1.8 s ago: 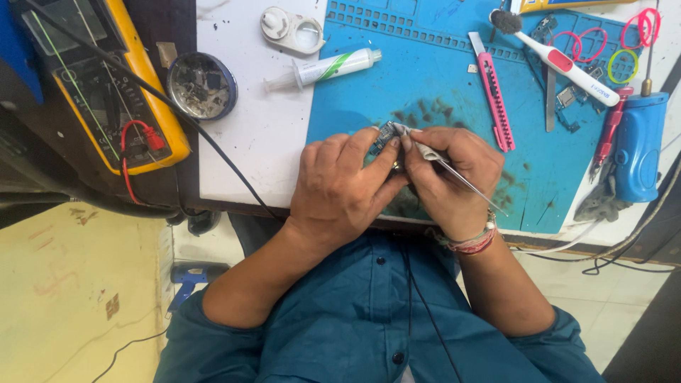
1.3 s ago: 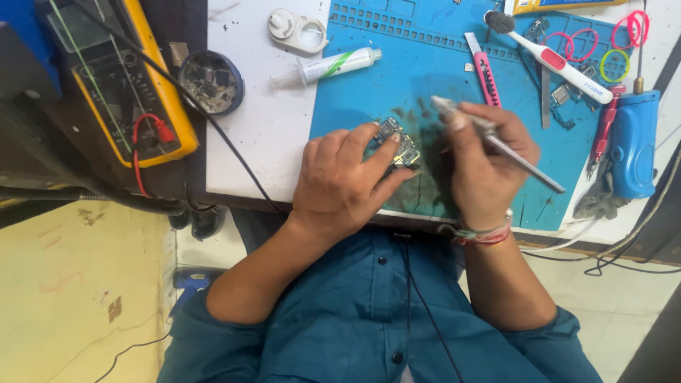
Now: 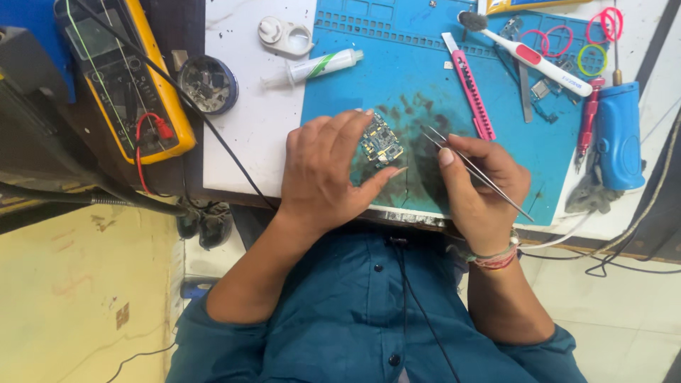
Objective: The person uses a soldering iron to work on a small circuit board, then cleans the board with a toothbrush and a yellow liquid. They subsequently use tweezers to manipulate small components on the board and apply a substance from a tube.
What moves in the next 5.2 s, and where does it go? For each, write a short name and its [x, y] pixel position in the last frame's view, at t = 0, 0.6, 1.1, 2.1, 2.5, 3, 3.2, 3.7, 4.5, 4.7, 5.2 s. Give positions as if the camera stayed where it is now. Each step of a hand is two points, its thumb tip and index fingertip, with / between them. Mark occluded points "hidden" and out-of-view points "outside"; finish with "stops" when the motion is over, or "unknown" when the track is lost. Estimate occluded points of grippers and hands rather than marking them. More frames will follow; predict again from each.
metal tweezers: [478, 173] [432, 164] [432, 163] [440, 184] stops
left hand: [389, 168]/[366, 112] [385, 169]/[372, 130] stops
right hand: [445, 153]/[449, 141] [408, 148]/[412, 140] [407, 148]/[410, 139] [411, 162]/[417, 154] stops

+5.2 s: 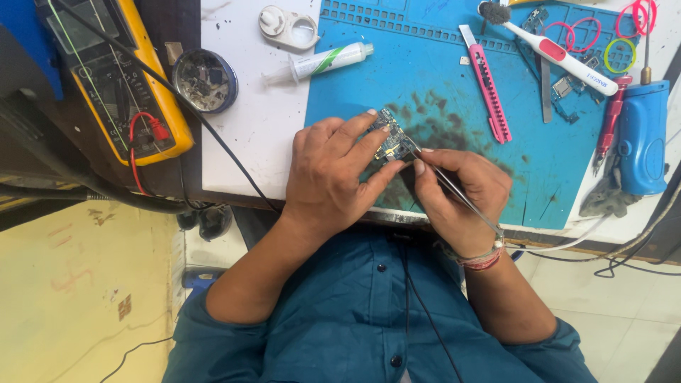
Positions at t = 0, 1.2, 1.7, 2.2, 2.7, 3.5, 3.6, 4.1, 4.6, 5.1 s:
metal tweezers: [452, 186] [463, 184] [464, 177] [480, 167] [474, 167] [471, 169] [469, 169] [470, 169] [471, 168] [474, 173]
white syringe tube with green label: [325, 62] [325, 62] [333, 68] [367, 129] [368, 127] [376, 130] stops
left hand: [395, 166]/[384, 128] [399, 169]/[385, 119] [343, 82]/[333, 55] [372, 135]/[369, 112] [372, 132]/[370, 109] [381, 137]/[374, 113] [381, 138]/[374, 114] [378, 138]/[373, 115] [377, 137]/[373, 114] [369, 133]/[374, 113]
right hand: [423, 161]/[429, 153] [433, 155]/[441, 147] [435, 154]/[450, 139] [454, 154]/[462, 136] [450, 156]/[458, 141] [444, 158]/[455, 141] [441, 159]/[455, 142] [447, 159]/[458, 139] [450, 156]/[458, 138] [448, 159]/[454, 146]

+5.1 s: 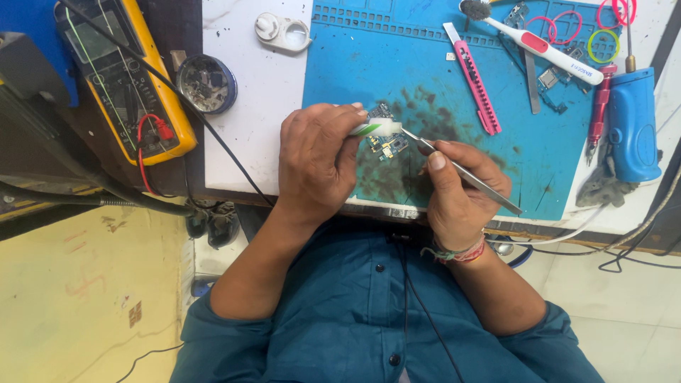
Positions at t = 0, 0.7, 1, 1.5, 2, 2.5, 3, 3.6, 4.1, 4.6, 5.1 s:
metal tweezers: [462, 170] [454, 175] [456, 173] [460, 169] [444, 191] [433, 192] stops
white syringe tube with green label: [362, 129] [360, 130] [358, 127] [293, 82] stops
left hand: [359, 134]/[360, 114] [358, 135]/[359, 115] [358, 132]/[357, 111] [347, 118]/[334, 86] [385, 167]/[368, 103] [385, 165]/[369, 107] [386, 164]/[370, 110] stops
right hand: [436, 157]/[441, 145] [428, 164]/[434, 149] [433, 165]/[442, 148] [436, 161]/[443, 141] [422, 167]/[425, 161] [415, 174]/[416, 167] [415, 175]/[417, 167] [415, 176]/[417, 167] stops

